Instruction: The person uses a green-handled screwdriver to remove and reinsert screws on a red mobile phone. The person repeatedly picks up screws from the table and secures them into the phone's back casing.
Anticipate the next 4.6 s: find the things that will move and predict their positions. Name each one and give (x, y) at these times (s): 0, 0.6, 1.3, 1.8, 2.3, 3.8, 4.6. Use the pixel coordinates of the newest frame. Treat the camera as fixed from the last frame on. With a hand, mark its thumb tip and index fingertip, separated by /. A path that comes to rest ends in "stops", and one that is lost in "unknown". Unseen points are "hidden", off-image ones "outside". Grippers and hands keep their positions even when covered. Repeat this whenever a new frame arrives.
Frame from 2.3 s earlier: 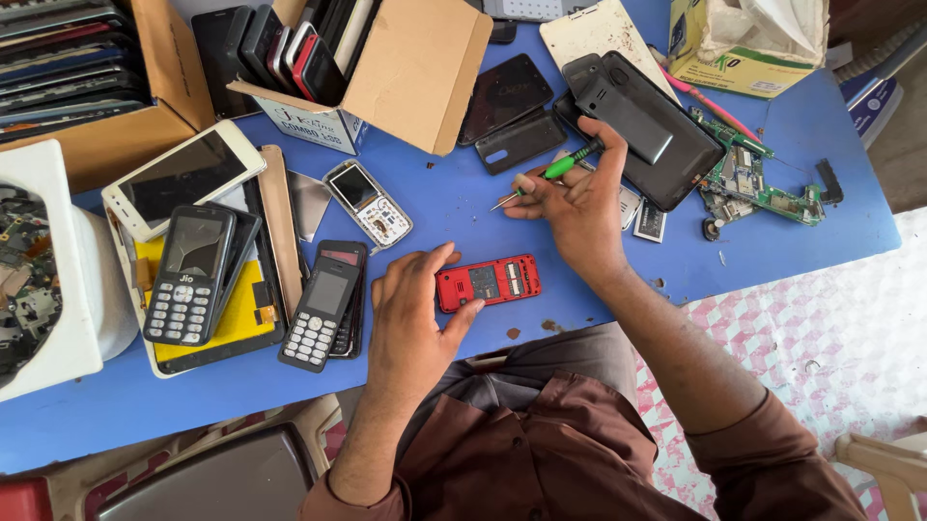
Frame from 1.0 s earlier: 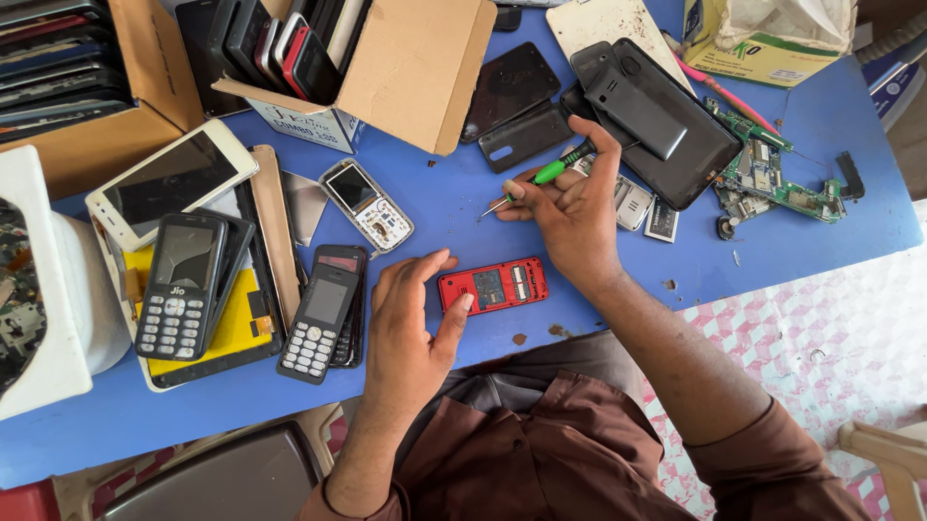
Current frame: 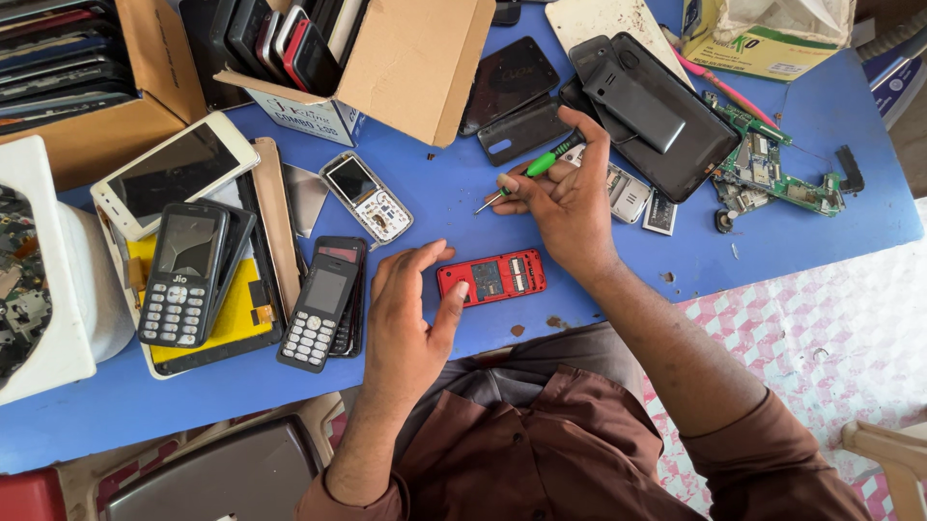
green-handled screwdriver: (539, 166) (547, 168) (613, 158) (601, 170) (596, 171) (601, 175) (601, 179)
left hand: (465, 285)/(441, 245) (447, 231)/(446, 222) (441, 214)/(435, 214) (443, 408)/(442, 412) (375, 355)/(371, 340) (450, 230)/(448, 224) (458, 224)/(446, 224)
right hand: (516, 176)/(561, 115) (520, 176)/(576, 106) (583, 153)/(659, 98) (573, 167)/(648, 114) (566, 175)/(641, 128) (571, 178)/(644, 129) (572, 183)/(644, 128)

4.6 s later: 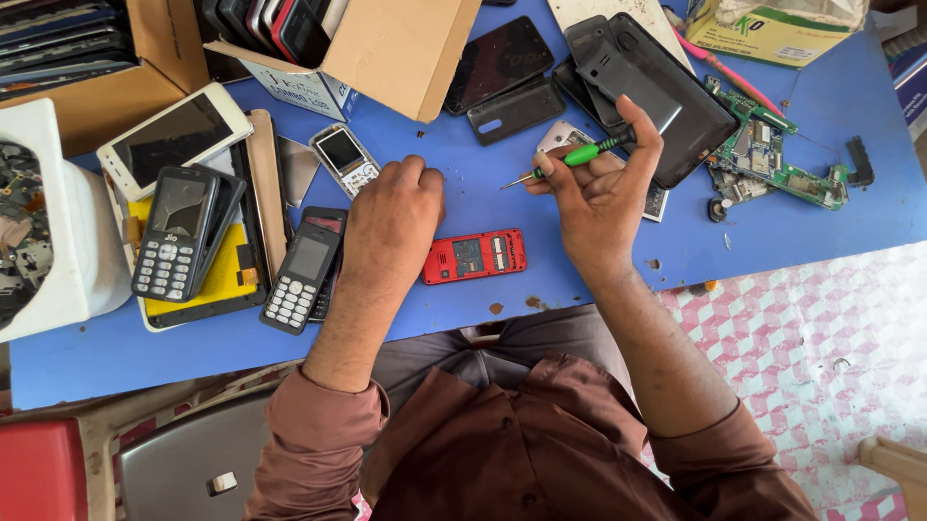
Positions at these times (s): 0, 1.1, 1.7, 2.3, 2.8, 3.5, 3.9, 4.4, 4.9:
green-handled screwdriver: (577, 156) (611, 195) (613, 202) (611, 203) (610, 207) (615, 211) (610, 213) (575, 204) (555, 202)
left hand: (436, 196)/(424, 196) (501, 210)/(498, 179) (506, 217)/(500, 185) (508, 219)/(502, 191) (507, 220)/(503, 190) (512, 214)/(503, 190) (516, 235)/(521, 193) (528, 267)/(520, 184) (526, 271)/(512, 181)
right hand: (549, 160)/(620, 106) (585, 191)/(658, 158) (594, 199)/(658, 164) (591, 201)/(656, 165) (587, 202)/(650, 176) (590, 207)/(658, 184) (584, 212)/(652, 188) (548, 211)/(604, 169) (532, 209)/(579, 162)

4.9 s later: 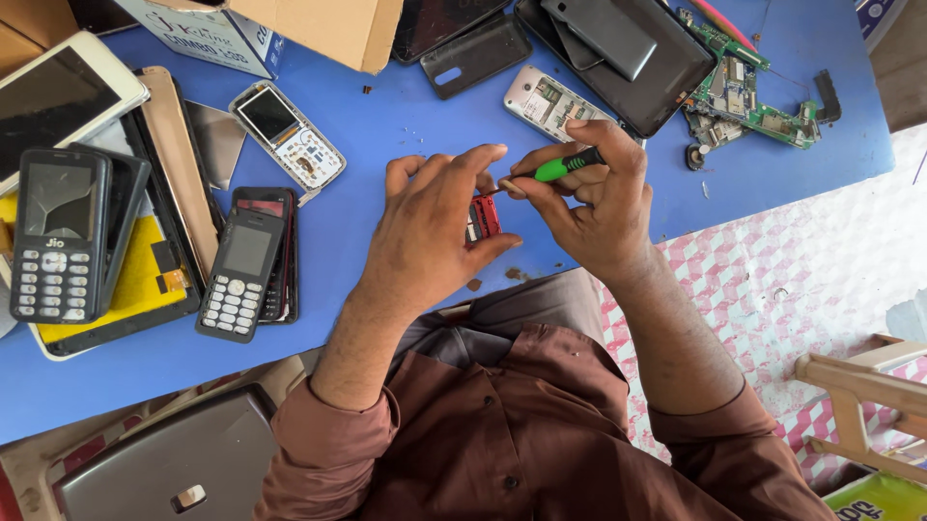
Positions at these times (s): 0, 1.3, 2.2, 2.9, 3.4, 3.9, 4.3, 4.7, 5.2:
green-handled screwdriver: (549, 171) (519, 171) (499, 171) (497, 178) (495, 173) (504, 170) (502, 163) (502, 175) (494, 172)
left hand: (517, 247)/(498, 148) (519, 254)/(439, 122) (469, 251)/(466, 207) (471, 248)/(468, 206) (469, 252)/(466, 211) (470, 252)/(464, 209) (468, 249)/(463, 205) stops
right hand: (521, 178)/(578, 123) (504, 187)/(521, 120) (483, 206)/(489, 146) (483, 204)/(487, 151) (476, 210)/(491, 145) (502, 186)/(506, 129) (496, 196)/(501, 121) (480, 199)/(507, 136) (481, 186)/(492, 140)

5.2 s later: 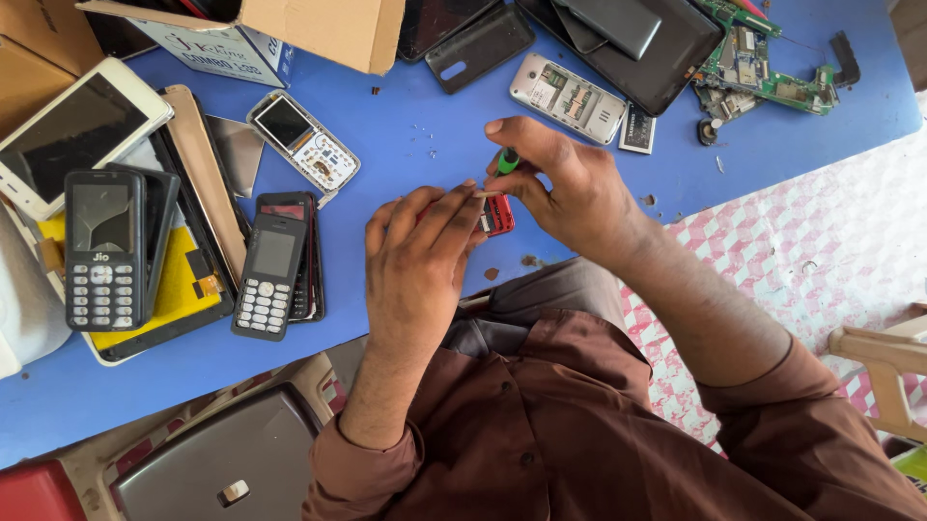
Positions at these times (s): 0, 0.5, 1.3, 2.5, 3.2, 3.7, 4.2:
green-handled screwdriver: (505, 162) (517, 147) (505, 164) (499, 161) (514, 159) (520, 162) (534, 173)
left hand: (481, 235)/(474, 195) (479, 236)/(475, 201) (481, 238)/(471, 200) (483, 236)/(472, 199) (483, 234)/(471, 203) (483, 234)/(470, 209) (485, 238)/(471, 214)
right hand: (493, 177)/(502, 130) (504, 158)/(524, 91) (496, 170)/(503, 128) (488, 179)/(487, 125) (513, 163)/(521, 115) (517, 155)/(525, 118) (523, 172)/(560, 132)

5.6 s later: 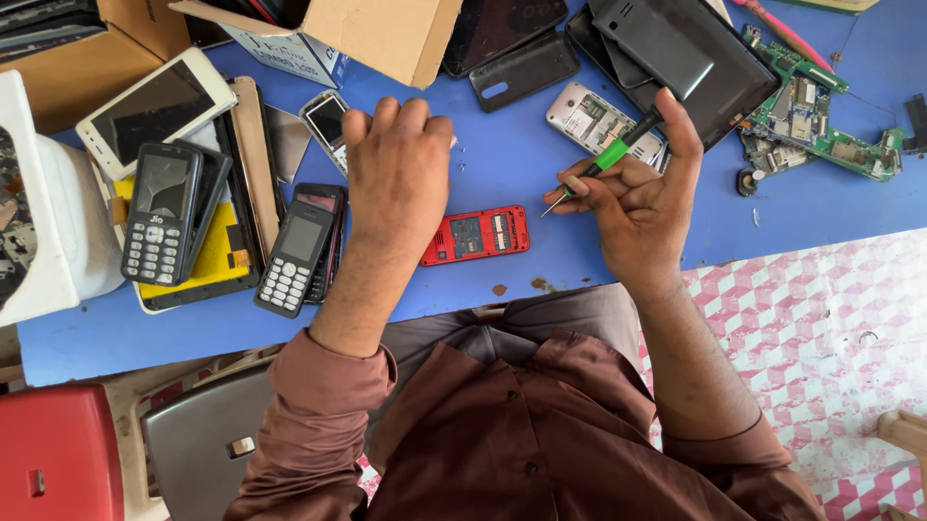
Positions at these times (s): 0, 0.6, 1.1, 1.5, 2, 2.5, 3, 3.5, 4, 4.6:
green-handled screwdriver: (610, 155) (613, 151) (640, 174) (661, 260) (662, 289) (668, 296) (657, 290) (646, 270) (587, 238) (571, 234)
tiny screw: hidden hidden (500, 236) (516, 274) (523, 298) (528, 302) (534, 291) hidden hidden hidden
left hand: (446, 135)/(440, 139) (456, 132)/(442, 131) (498, 237)/(480, 235) (498, 257)/(464, 247) (508, 283)/(478, 270) (506, 281)/(473, 272) (507, 280)/(478, 275) (551, 297)/(535, 251) (536, 280)/(516, 221) (528, 275)/(508, 214)
right hand: (586, 174)/(667, 107) (588, 166)/(675, 102) (611, 185)/(722, 127) (613, 263)/(761, 226) (615, 301)/(595, 282) (619, 306)/(608, 280) (607, 291)/(729, 280) (599, 271)/(730, 273) (551, 240)/(634, 226) (544, 240)/(604, 227)

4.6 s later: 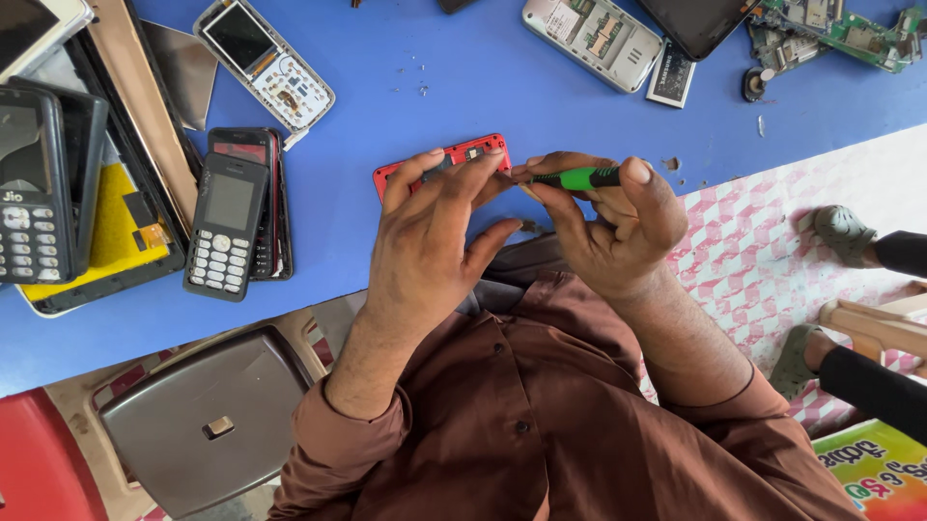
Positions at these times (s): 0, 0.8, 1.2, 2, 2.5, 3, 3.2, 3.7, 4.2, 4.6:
green-handled screwdriver: (577, 178) (546, 169) (516, 136) (502, 128) (509, 127) (502, 138) (499, 142) (504, 147) (501, 140) (525, 118)
red mobile phone: (442, 169) (463, 168) (440, 149) stops
left hand: (519, 225)/(493, 155) (478, 208)/(457, 137) (452, 180)/(435, 105) (451, 179)/(433, 102) (450, 184)/(435, 106) stops
right hand: (538, 184)/(630, 171) (506, 178)/(573, 150) (490, 150)/(525, 101) (488, 159)/(508, 100) (491, 155)/(510, 103) (458, 165)/(487, 129) (492, 159)/(502, 119) (483, 166)/(503, 112) (480, 164)/(503, 107) (494, 145)/(553, 79)

